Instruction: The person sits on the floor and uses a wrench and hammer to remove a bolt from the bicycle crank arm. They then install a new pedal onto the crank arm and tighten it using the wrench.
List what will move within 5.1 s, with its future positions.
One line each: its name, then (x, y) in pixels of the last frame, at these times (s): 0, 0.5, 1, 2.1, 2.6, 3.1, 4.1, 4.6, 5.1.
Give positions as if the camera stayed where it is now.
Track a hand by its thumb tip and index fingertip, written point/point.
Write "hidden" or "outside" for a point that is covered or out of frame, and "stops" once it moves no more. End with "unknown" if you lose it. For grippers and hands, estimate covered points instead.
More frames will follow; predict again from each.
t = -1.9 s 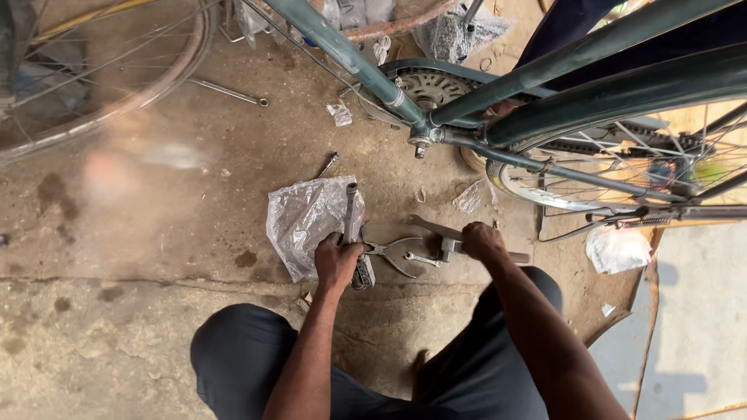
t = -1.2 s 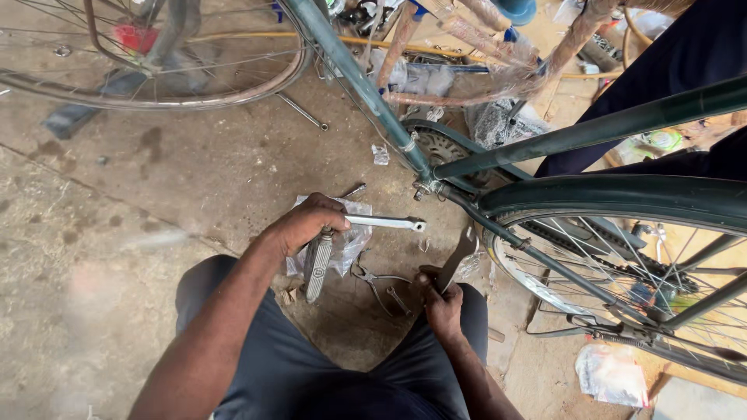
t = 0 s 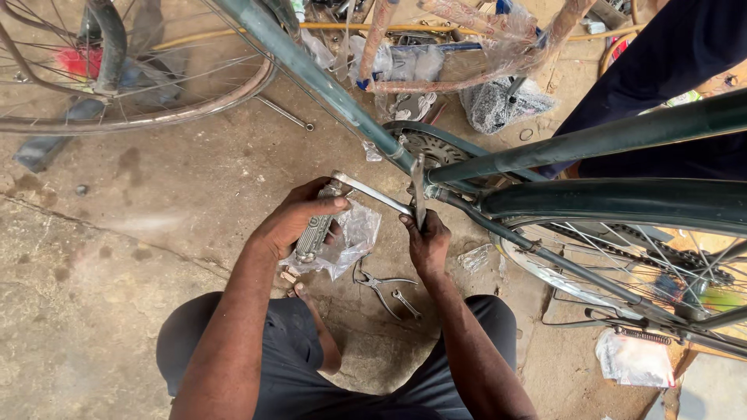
silver crank arm: (373, 194) (379, 181) (374, 184) (377, 183) (378, 183) (375, 183) (377, 176) (378, 180) (381, 185)
metal bicycle pedal: (317, 224) (325, 204) (324, 209) (328, 183) (327, 181) (324, 181) (325, 173) (325, 176) (329, 180)
long flat wrench: (418, 194) (432, 191) (407, 212) (382, 200) (378, 203) (361, 196) (371, 188) (370, 189) (376, 193)
left hand: (341, 201)/(344, 184) (347, 198)/(344, 157) (344, 194)/(341, 186) (340, 194)/(332, 181) (328, 193)/(327, 181) (333, 196)/(327, 181) (337, 186)/(324, 180) (331, 189)/(324, 180) (331, 195)/(327, 190)
right hand: (404, 216)/(414, 217) (413, 217)/(425, 225) (423, 242)/(427, 238) (415, 228)/(419, 227) (400, 225)/(404, 224) (360, 212)/(361, 213) (396, 213)/(396, 205) (376, 206)/(375, 207) (374, 204)/(378, 204)

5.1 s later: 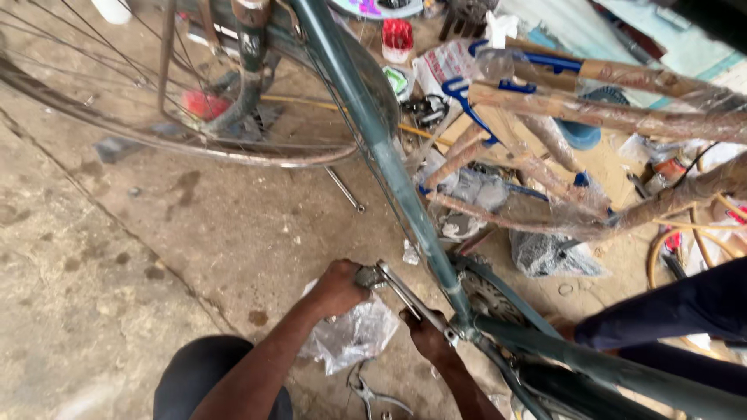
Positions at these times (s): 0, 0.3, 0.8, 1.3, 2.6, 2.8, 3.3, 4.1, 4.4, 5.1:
silver crank arm: (417, 302) (416, 298) (427, 300) (441, 312) (411, 292) (413, 291) (415, 299) stops
metal bicycle pedal: (368, 278) (369, 272) (372, 295) (387, 302) (362, 277) (362, 270) (361, 276) (367, 272) (371, 273) (373, 278)
long flat wrench: (404, 300) (414, 313) (439, 343) (462, 324) (401, 300) (398, 296) (380, 287) (400, 321) (402, 303) (398, 295)
left hand: (364, 294)/(362, 286) (371, 289)/(368, 274) (385, 308)/(383, 297) (401, 314)/(398, 304) (362, 291)/(363, 279) (360, 282)/(361, 272) (360, 284)/(364, 273) (361, 285)/(363, 272) (368, 284)/(364, 273) (362, 289)/(366, 275)
right hand: (399, 312)/(402, 311) (358, 276)/(364, 279) (472, 395)/(470, 382) (540, 390)/(520, 347) (421, 331)/(423, 328) (411, 328)/(416, 327) (373, 289)/(375, 293) (415, 344)/(417, 338) (415, 328)/(416, 318) (407, 317)/(409, 306)

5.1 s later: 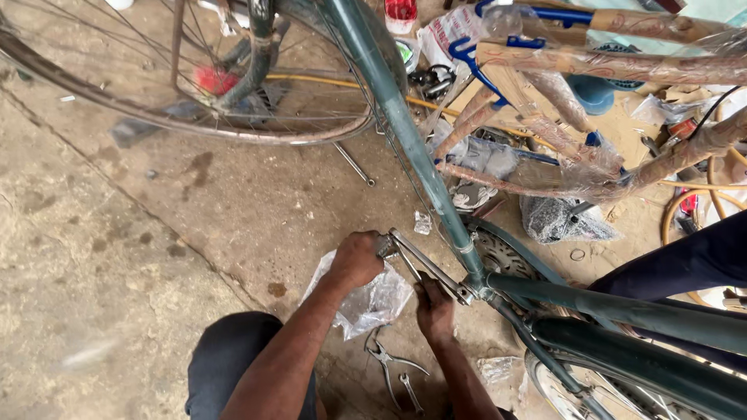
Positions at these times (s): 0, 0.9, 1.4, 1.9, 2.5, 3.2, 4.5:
silver crank arm: (430, 266) (431, 263) (444, 268) (439, 261) (431, 262) (437, 265) (447, 273)
long flat wrench: (410, 265) (396, 289) (451, 259) (435, 253) (410, 262) hidden (442, 265)
left hand: (375, 258)/(378, 245) (382, 257)/(380, 241) (397, 258)/(394, 248) (395, 250)/(391, 243) (382, 255)/(380, 243) (390, 263)/(387, 251) (394, 267)/(397, 253)
right hand: (419, 285)/(421, 275) (399, 316)/(400, 317) (507, 299)/(489, 273) (489, 294)/(483, 261) (412, 278)/(418, 276) (366, 263)/(366, 255) (502, 324)/(486, 284)

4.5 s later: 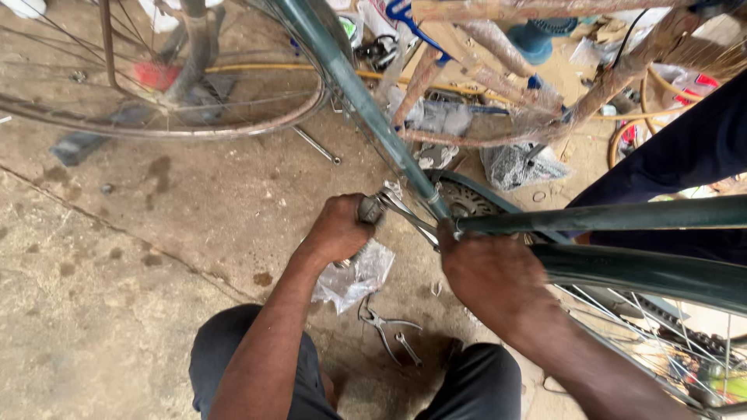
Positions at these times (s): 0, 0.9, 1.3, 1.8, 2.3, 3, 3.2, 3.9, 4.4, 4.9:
metal bicycle pedal: (368, 216) (353, 225) (360, 219) (368, 222) (353, 222) (362, 221) (366, 219) (359, 225) (363, 221) (368, 222)
long flat wrench: (411, 218) (419, 237) (422, 244) (414, 210) (373, 220) (414, 239) (428, 216) (405, 226) (314, 194) (422, 216)
left hand: (369, 232)/(370, 218) (358, 231)/(356, 220) (372, 224)/(367, 214) (380, 226)/(374, 216) (358, 224)/(357, 208) (374, 223)/(370, 214) (378, 223)/(373, 213) (371, 226)/(368, 218) (373, 228)/(373, 211) (380, 219)/(372, 215)
right hand: (472, 260)/(453, 228) (326, 223)/(334, 214) (443, 284)/(438, 258) (466, 245)/(452, 229) (362, 217)/(362, 202) (441, 269)/(439, 252) (470, 245)/(458, 220) (421, 242)/(425, 234) (323, 200)/(323, 194) (455, 259)/(445, 234)

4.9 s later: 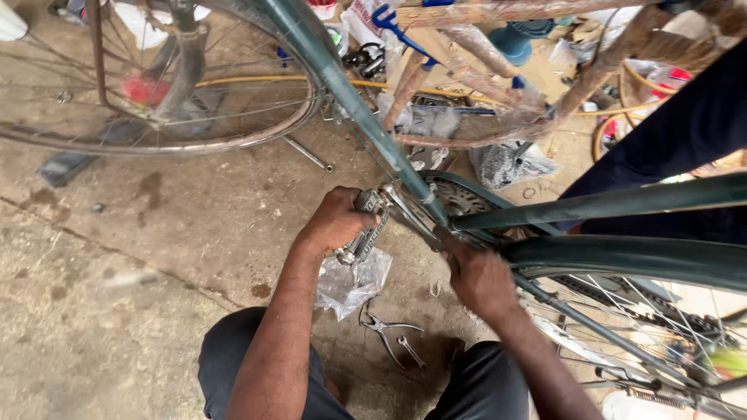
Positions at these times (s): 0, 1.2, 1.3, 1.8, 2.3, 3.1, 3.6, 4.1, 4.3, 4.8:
silver crank arm: (411, 216) (405, 227) (406, 225) (411, 220) (405, 212) (429, 264) (473, 249) (404, 256) (439, 274) (423, 229)
metal bicycle pedal: (365, 226) (350, 230) (354, 230) (359, 225) (360, 222) (434, 290) (458, 299) (378, 280) (443, 329) (393, 254)
long flat wrench: (418, 218) (334, 186) (319, 185) (410, 244) (407, 213) (463, 294) (515, 287) (416, 284) (489, 315) (473, 250)
left hand: (377, 223)/(368, 219) (359, 234)/(357, 225) (362, 233)/(361, 222) (371, 225)/(366, 218) (372, 224)/(367, 218) (436, 301)/(428, 294) (463, 295)/(464, 278) (389, 286)/(383, 283) (450, 322)/(448, 317) (409, 251)/(401, 242)
right hand: (453, 258)/(442, 234) (343, 194)/(326, 181) (329, 193)/(310, 179) (427, 275)/(422, 253) (437, 234)/(432, 218) (484, 318)/(479, 307) (515, 313)/(520, 309) (432, 303)/(430, 297) (508, 340)/(507, 334) (481, 286)/(478, 271)

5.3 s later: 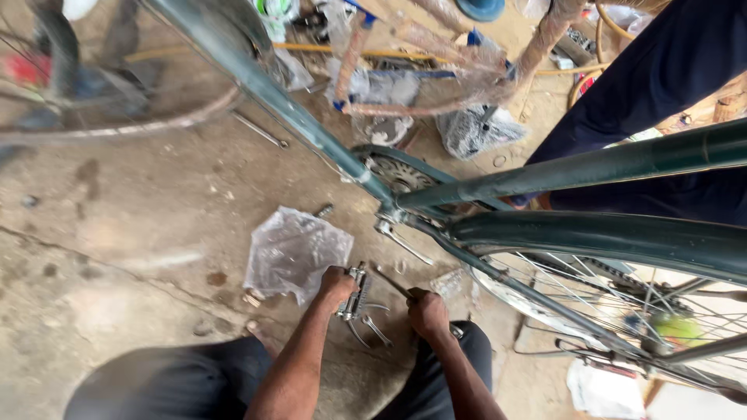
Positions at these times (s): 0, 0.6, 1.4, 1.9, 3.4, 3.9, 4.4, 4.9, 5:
silver crank arm: (406, 245) (371, 231) (378, 244) (361, 281) (300, 225) (345, 201) stops
metal bicycle pedal: (353, 293) (343, 273) (334, 242) hidden (365, 280) stops
long flat wrench: (394, 285) (357, 326) stops
left hand: (356, 280)/(348, 277) (345, 272)/(345, 263) (332, 254)/(331, 235) (363, 243)/(367, 244) (301, 194)/(305, 190) (303, 179)/(304, 174) (328, 193)/(332, 187) (373, 228)/(374, 234) (379, 230)/(380, 241)
right hand: (407, 298)/(406, 293) (379, 275)/(373, 270) (366, 241)/(370, 238) (373, 250)/(366, 262) (425, 207)/(428, 196) (420, 207)/(433, 190) (424, 208)/(434, 191) (426, 208)/(426, 193) (427, 209)/(425, 195)

